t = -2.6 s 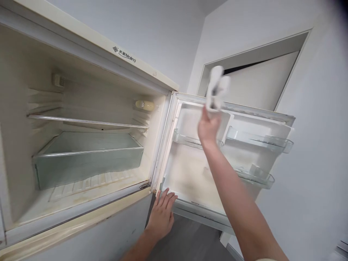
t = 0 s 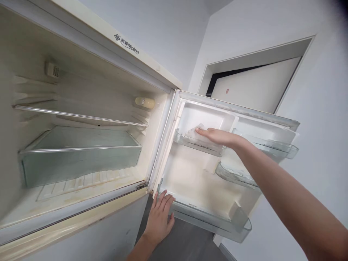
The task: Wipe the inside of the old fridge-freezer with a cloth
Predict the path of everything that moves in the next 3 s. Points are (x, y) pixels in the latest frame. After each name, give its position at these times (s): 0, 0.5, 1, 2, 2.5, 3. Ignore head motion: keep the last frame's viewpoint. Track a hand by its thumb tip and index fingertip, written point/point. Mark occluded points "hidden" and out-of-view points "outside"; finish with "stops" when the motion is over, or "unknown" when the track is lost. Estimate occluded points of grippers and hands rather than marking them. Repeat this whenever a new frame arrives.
white cleaning cloth: hidden (201, 136) (201, 135) (230, 120) (243, 114) (269, 127)

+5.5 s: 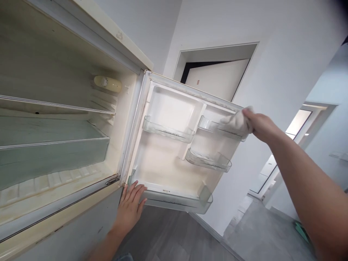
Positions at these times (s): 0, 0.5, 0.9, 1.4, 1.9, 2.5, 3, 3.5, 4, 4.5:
white cleaning cloth: hidden hidden (259, 130) (223, 130) (214, 143) (212, 142) (199, 146) (206, 146) (221, 151) hidden

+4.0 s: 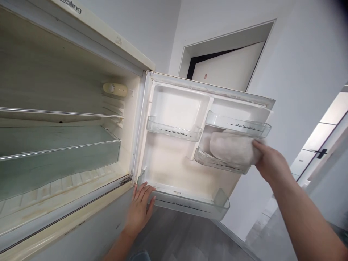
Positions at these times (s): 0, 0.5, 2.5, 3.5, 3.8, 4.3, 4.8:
white cleaning cloth: (234, 149) hidden (247, 155) (190, 174) (204, 171) (205, 174) (187, 174)

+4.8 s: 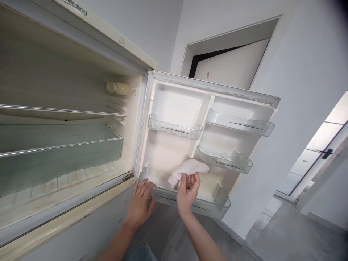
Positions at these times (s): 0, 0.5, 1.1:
white cleaning cloth: (188, 170) (177, 148) (176, 143)
right hand: (185, 173)/(191, 166) (171, 156)/(169, 143) (170, 147)/(169, 140)

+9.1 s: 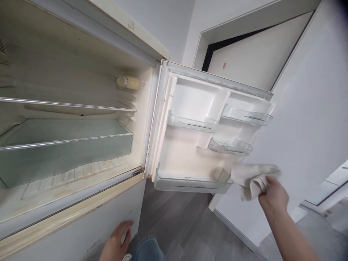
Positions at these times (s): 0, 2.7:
white cleaning cloth: (254, 180) (200, 158)
right hand: (263, 175)/(266, 175) (207, 155)/(216, 149)

